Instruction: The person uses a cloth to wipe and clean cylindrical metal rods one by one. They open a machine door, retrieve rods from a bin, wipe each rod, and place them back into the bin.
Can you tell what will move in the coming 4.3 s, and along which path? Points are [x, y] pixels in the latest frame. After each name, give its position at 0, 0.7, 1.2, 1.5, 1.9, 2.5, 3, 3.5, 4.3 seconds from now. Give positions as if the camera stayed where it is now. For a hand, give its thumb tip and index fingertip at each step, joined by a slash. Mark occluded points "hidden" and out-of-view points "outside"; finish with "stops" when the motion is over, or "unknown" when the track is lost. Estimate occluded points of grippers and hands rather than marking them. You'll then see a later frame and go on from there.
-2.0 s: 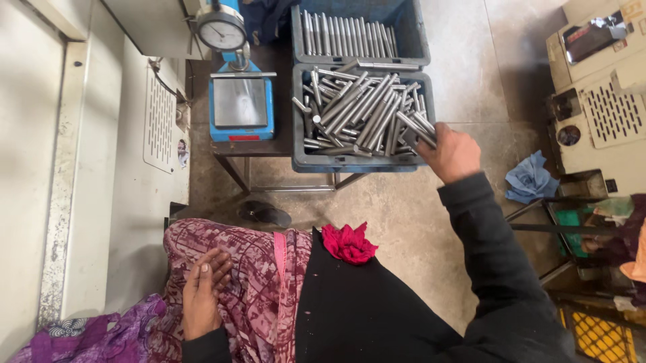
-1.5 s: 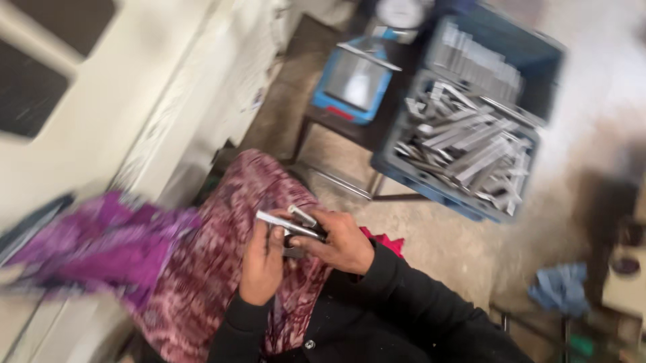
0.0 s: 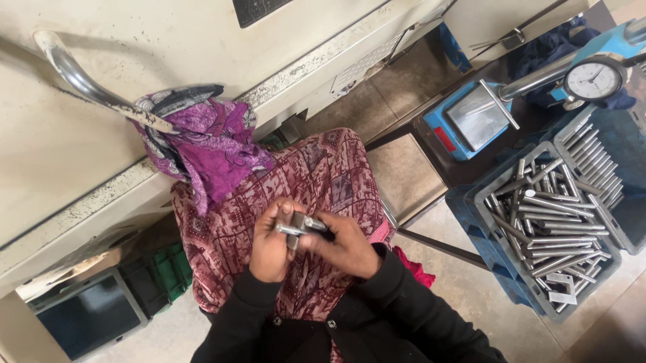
pair of shiny steel rods: [301, 227] [296, 221] [379, 236] [429, 235] [519, 208] [639, 188] [620, 199] [620, 208] [620, 208]
flat metal snap gauge: [295, 232] [288, 230] [274, 212] [276, 204] [271, 194] [264, 180] [283, 175] [288, 182] [288, 194]
left hand: [285, 203]/[300, 212] [276, 205]/[291, 211] [266, 190]/[277, 195] [269, 184]/[280, 189] [269, 171]/[277, 177] [274, 157]/[277, 165] [286, 151]/[287, 159] [297, 153]/[296, 161] [295, 164]/[299, 169]
right hand: [301, 243]/[310, 235] [299, 239]/[299, 222] [379, 222]/[373, 226] [446, 220]/[440, 214] [497, 203]/[501, 197] [620, 179]/[627, 178] [629, 190]/[641, 163] [611, 199]/[624, 177] [563, 155]/[589, 125]

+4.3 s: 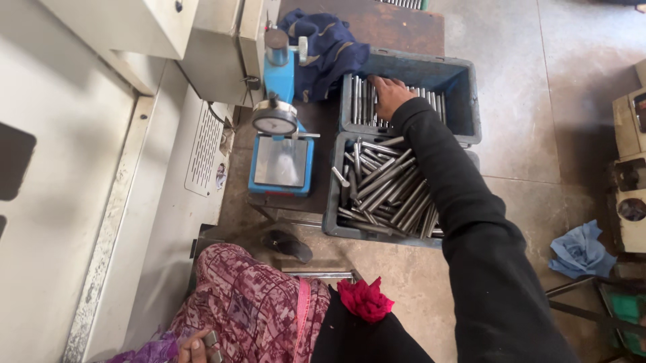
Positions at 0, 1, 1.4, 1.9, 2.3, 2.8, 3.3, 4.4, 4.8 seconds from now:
flat metal snap gauge: [211, 347] outside outside [225, 352] [246, 347] [232, 360] [287, 288] [323, 234] [338, 212]
steel rod with machined tip: hidden hidden hidden [347, 258] outside outside outside outside outside
steel rod with machined tip: hidden hidden hidden [349, 264] outside outside outside outside outside
left hand: [192, 320]/[204, 315] outside/[185, 354] outside/[186, 361] [215, 352]/[215, 334] outside/[242, 342] outside/[230, 362] outside/[238, 358] outside outside
right hand: [374, 106]/[367, 73] [389, 183]/[372, 164] [391, 183]/[385, 160] [342, 269]/[337, 244] outside/[253, 359] outside/[253, 337] [301, 279]/[300, 266] [260, 340]/[245, 311] outside

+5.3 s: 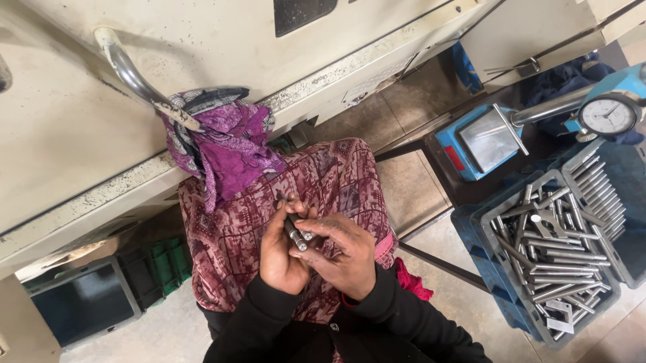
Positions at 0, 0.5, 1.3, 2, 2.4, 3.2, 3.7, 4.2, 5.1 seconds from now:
steel rod with machined tip: [300, 226] [288, 219] [193, 136] [214, 167] [238, 183] [225, 218] [246, 231] [224, 208] [239, 219]
steel rod with machined tip: [295, 235] [284, 226] [191, 146] [210, 173] [232, 188] [216, 224] [238, 240] [219, 216] [233, 227]
purple patterned cloth: [222, 141] [222, 141] [222, 141] [239, 128] [233, 120] [220, 139] [235, 159] [219, 160] [235, 187]
left hand: [280, 207]/[290, 204] [273, 205]/[284, 206] [186, 128]/[203, 122] [225, 151]/[215, 148] [222, 161]/[225, 156] [228, 213]/[245, 216] [253, 230]/[267, 233] [193, 191]/[206, 188] [251, 215]/[259, 218]
right hand: [294, 252]/[303, 224] [298, 254]/[302, 225] [246, 73]/[228, 101] [222, 160]/[203, 116] [236, 169]/[227, 135] [241, 200]/[244, 199] [273, 166]/[264, 177] [258, 210]/[263, 209] [257, 200]/[246, 187]

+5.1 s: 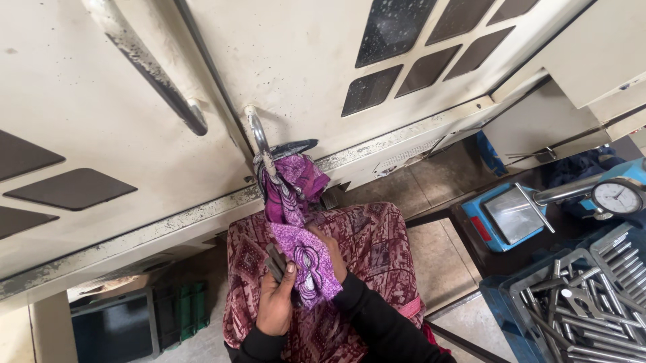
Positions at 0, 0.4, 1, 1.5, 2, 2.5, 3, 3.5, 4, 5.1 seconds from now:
steel rod with machined tip: [280, 262] [256, 275] [292, 258] [213, 279] [125, 203] [152, 161] [166, 164] [170, 172] [172, 172] [177, 171]
steel rod with machined tip: [274, 269] [253, 282] [285, 277] [346, 244] [299, 184] [258, 147] [260, 145] [256, 150] [255, 149] [260, 151]
purple patterned cloth: [297, 224] [288, 212] [265, 218] stops
left hand: [291, 260]/[297, 265] [257, 262]/[270, 263] [303, 269]/[308, 248] [200, 270]/[226, 266] [36, 205]/[114, 86] [72, 173]/[179, 91] [102, 181]/[223, 113] [112, 189]/[221, 121] [119, 191]/[232, 125] [141, 189]/[246, 126]
right hand: [297, 248]/[289, 235] [332, 224]/[332, 207] [296, 282]/[290, 274] [331, 254]/[319, 248] [263, 173]/[265, 173] [233, 138]/[238, 132] [237, 133]/[238, 132] [234, 140]/[233, 130] [236, 143]/[235, 133] [222, 150]/[220, 139]

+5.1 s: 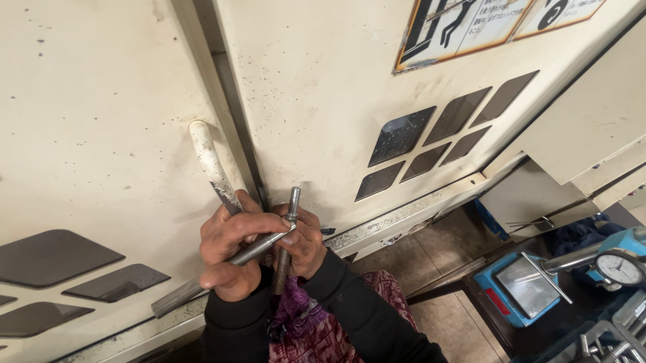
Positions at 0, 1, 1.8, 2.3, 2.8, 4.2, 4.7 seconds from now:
steel rod with machined tip: [224, 268] [243, 263] stops
left hand: [198, 289]/[279, 221] [279, 234]/[285, 216] [274, 251]/[284, 214] [269, 251]/[283, 218] [271, 261]/[281, 218] [257, 264]/[280, 217] [257, 268]/[280, 218]
right hand: [252, 240]/[253, 231] [276, 239]/[255, 224] [263, 239]/[257, 232] [263, 240]/[255, 229] [255, 245]/[258, 236] stops

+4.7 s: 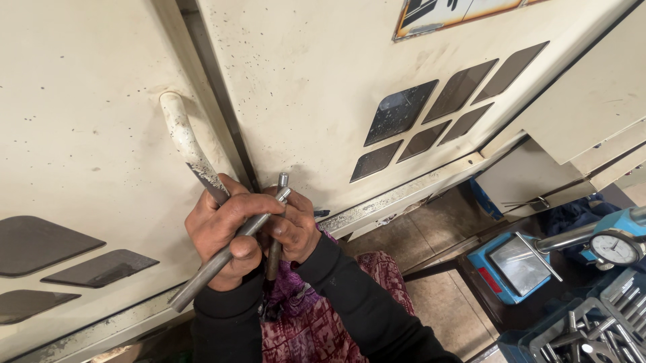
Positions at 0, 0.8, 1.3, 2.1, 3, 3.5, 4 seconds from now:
left hand: [247, 252]/[272, 199] [245, 250]/[269, 207] [245, 250]/[270, 205] [252, 243]/[269, 206] [253, 242]/[268, 206] [257, 239]/[271, 209] [252, 237]/[268, 211]

